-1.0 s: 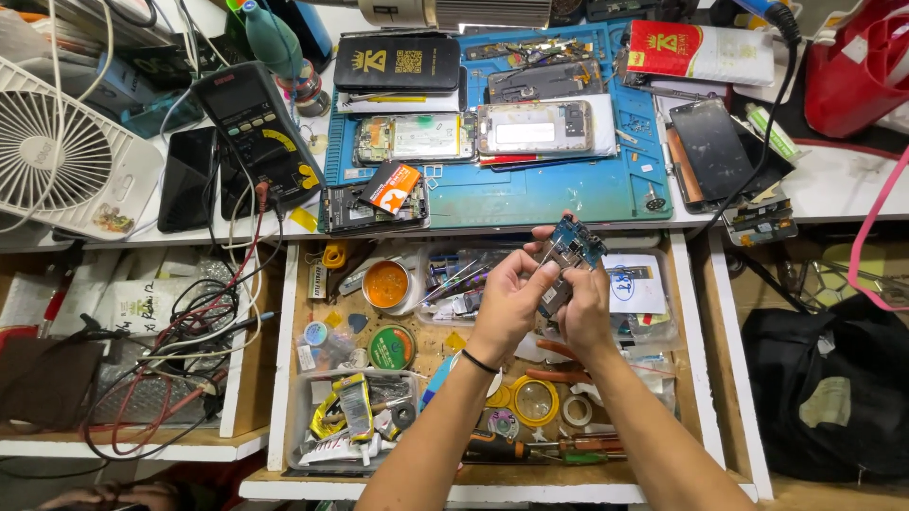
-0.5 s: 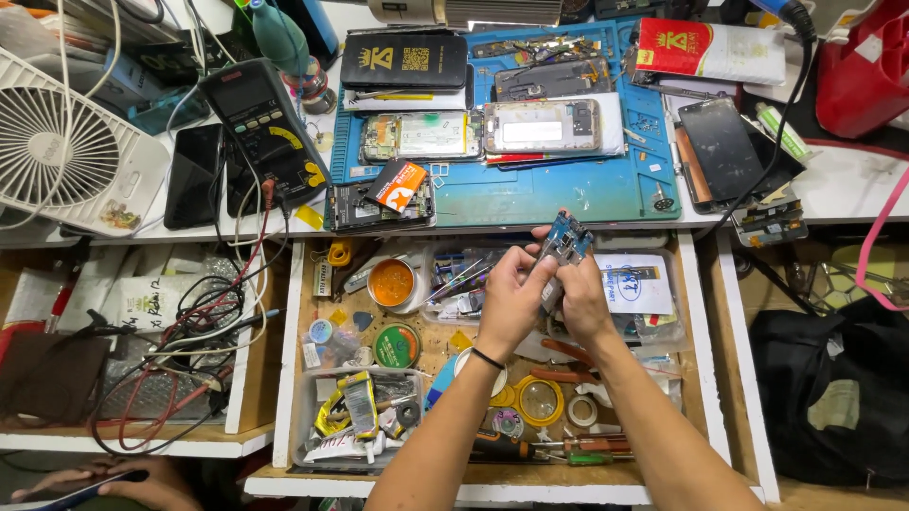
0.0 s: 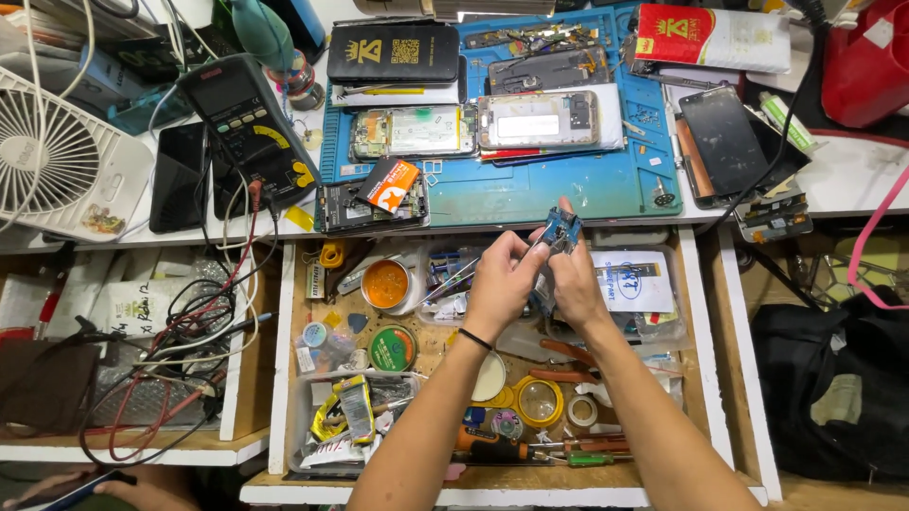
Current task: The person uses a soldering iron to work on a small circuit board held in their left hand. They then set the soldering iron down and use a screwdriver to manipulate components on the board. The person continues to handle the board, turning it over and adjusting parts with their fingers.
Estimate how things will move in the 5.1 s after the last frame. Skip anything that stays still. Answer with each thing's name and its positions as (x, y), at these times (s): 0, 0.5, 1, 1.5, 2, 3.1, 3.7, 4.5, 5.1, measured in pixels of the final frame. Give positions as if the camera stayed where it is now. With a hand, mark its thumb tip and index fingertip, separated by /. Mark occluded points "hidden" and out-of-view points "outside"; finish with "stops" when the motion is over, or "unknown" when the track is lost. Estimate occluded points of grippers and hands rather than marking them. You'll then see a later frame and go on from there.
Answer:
blue phone circuit board assembly: (557, 244) (556, 242) (555, 243) (579, 233) (540, 256) (518, 271) stops
dark curved tweezers: hidden hidden hidden (479, 242) (467, 248) (449, 237) (477, 245) hidden hidden
left hand: (543, 250)/(533, 262) (553, 246)/(538, 260) (543, 246)/(537, 258) (511, 241)/(503, 264) (512, 245)/(491, 267) (474, 225)/(474, 238) (490, 242)/(491, 240) (486, 253)/(501, 248) (489, 257)/(505, 239)
right hand: (551, 252)/(565, 201) (559, 257)/(564, 200) (554, 255)/(567, 198) (560, 266)/(598, 199) (519, 278)/(556, 213) (520, 256)/(509, 252) (517, 253)/(507, 262) (515, 247)/(510, 267) (516, 248)/(511, 270)

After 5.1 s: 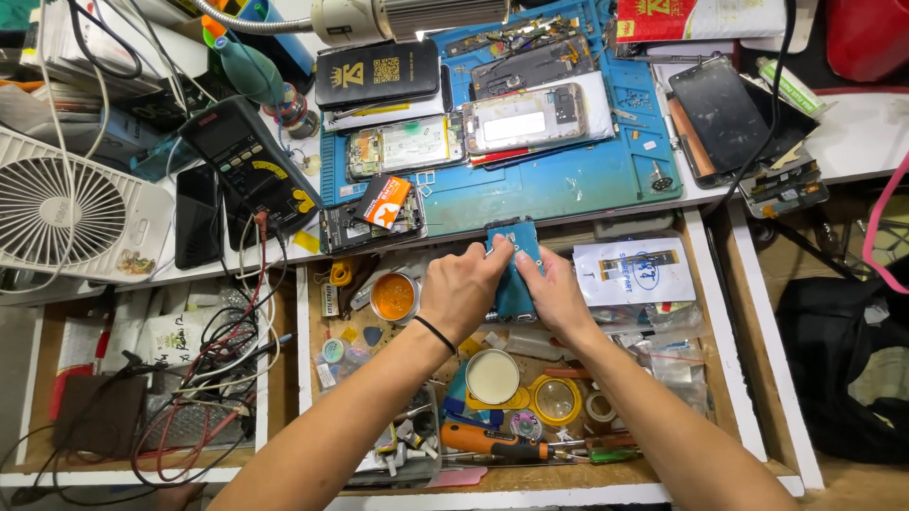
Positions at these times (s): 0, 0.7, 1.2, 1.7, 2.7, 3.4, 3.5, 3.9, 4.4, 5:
left hand: (487, 262)/(501, 242) (485, 258)/(502, 243) (488, 256)/(498, 245) (486, 253)/(499, 239) (477, 251)/(496, 239) (478, 258)/(500, 241) (487, 256)/(502, 241) (484, 248)/(488, 245) (482, 247)/(501, 234) (492, 236)/(496, 224)

